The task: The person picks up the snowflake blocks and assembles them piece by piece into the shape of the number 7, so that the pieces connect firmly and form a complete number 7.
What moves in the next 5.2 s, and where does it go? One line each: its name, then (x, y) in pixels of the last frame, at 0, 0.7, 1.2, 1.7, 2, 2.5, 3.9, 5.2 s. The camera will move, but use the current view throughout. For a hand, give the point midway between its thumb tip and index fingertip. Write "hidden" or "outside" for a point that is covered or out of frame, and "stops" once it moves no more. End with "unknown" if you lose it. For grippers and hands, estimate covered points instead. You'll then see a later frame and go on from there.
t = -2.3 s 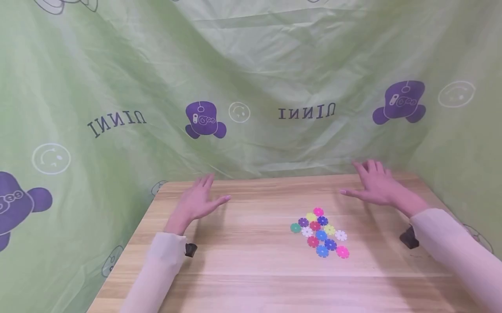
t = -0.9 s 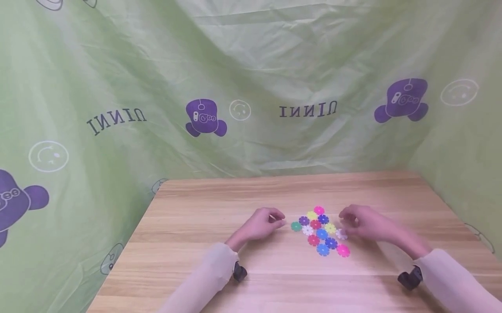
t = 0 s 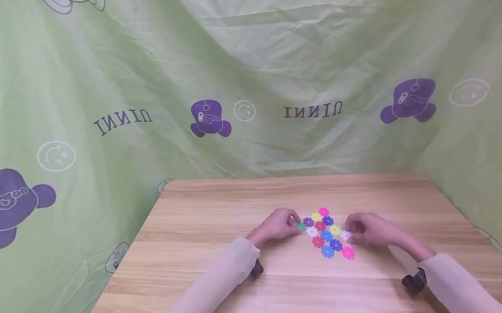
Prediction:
green snowflake block: (300, 227) (299, 226) (295, 226) (289, 218) (286, 218) (281, 215) (277, 218) (279, 223)
white snowflake block: (347, 236) (348, 233) (342, 227) (323, 215) (313, 211) (298, 215) (287, 215) (287, 221)
left hand: (301, 230) (300, 229) (295, 225) (289, 219) (286, 219) (280, 216) (277, 220) (278, 224)
right hand: (349, 240) (349, 238) (344, 229) (328, 219) (316, 214) (301, 218) (289, 220) (290, 224)

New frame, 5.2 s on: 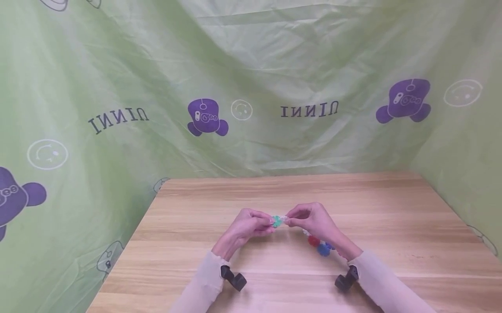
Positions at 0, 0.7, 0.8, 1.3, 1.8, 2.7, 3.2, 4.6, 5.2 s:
yellow snowflake block: (330, 229) (330, 229) (330, 229) (330, 229) (330, 228) (334, 224) (322, 217) (287, 218) (289, 217)
right hand: (286, 223) (308, 215) (313, 215) (333, 225) (334, 229) (340, 227) (325, 216) (291, 216) (293, 216)

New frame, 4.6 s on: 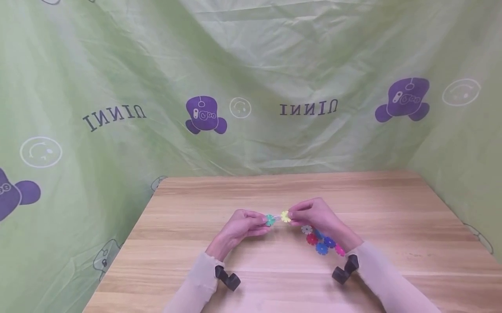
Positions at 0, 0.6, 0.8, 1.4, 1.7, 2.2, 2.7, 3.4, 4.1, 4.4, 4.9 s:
dark blue snowflake block: (322, 218) (322, 218) (322, 218) (322, 218) (322, 218) (321, 217) (321, 215) (309, 213) (293, 216) (290, 217) (288, 218)
right hand: (290, 215) (292, 215) (292, 217) (315, 210) (323, 214) (324, 220) (324, 220) (315, 216) (297, 219) (294, 220) (291, 222)

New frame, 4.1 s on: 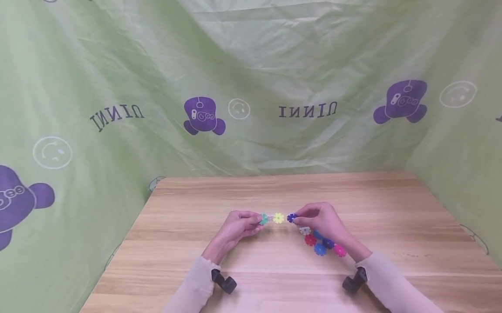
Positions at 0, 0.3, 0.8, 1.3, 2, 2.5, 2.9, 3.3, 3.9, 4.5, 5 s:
pink snowflake block: (316, 209) (316, 209) (316, 209) (316, 209) (316, 209) (316, 209) (316, 209) (316, 208) (317, 209) (317, 208) (305, 212)
right hand: (295, 220) (293, 222) (290, 223) (290, 225) (308, 213) (320, 208) (317, 210) (317, 211) (319, 212) (320, 210) (308, 213)

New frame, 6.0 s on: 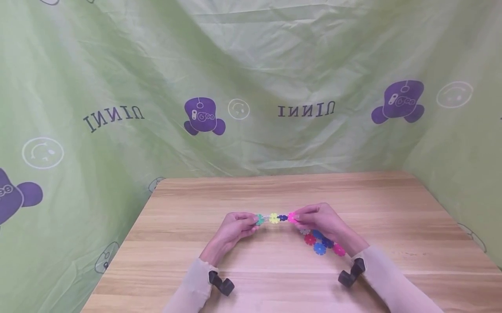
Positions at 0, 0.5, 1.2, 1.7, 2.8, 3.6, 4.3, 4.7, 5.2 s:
green snowflake block: (260, 219) (260, 220) (259, 220) (259, 220) (269, 238) (265, 232) (260, 226) stops
white snowflake block: (267, 218) (267, 219) (266, 220) (266, 219) (273, 231) (267, 224) (261, 219) stops
yellow snowflake block: (274, 217) (274, 218) (273, 219) (273, 219) (276, 225) (268, 216) (261, 211) stops
dark blue snowflake block: (283, 217) (284, 218) (283, 218) (282, 219) (280, 218) (270, 209) (262, 204) stops
pink snowflake block: (293, 217) (293, 218) (292, 218) (290, 220) (284, 213) (271, 202) (263, 199) stops
left hand: (259, 221) (259, 222) (259, 222) (259, 222) (269, 243) (264, 237) (260, 231) stops
right hand: (296, 218) (296, 218) (295, 218) (292, 221) (287, 210) (310, 208) (309, 216) stops

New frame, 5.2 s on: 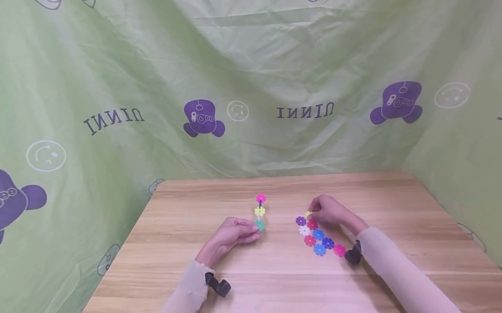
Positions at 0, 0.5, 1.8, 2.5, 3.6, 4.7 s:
yellow snowflake block: (309, 215) (307, 210) (274, 222) (271, 225) (267, 225) (272, 227)
right hand: (311, 218) (309, 212) (279, 226) (275, 229) (270, 230) (287, 222)

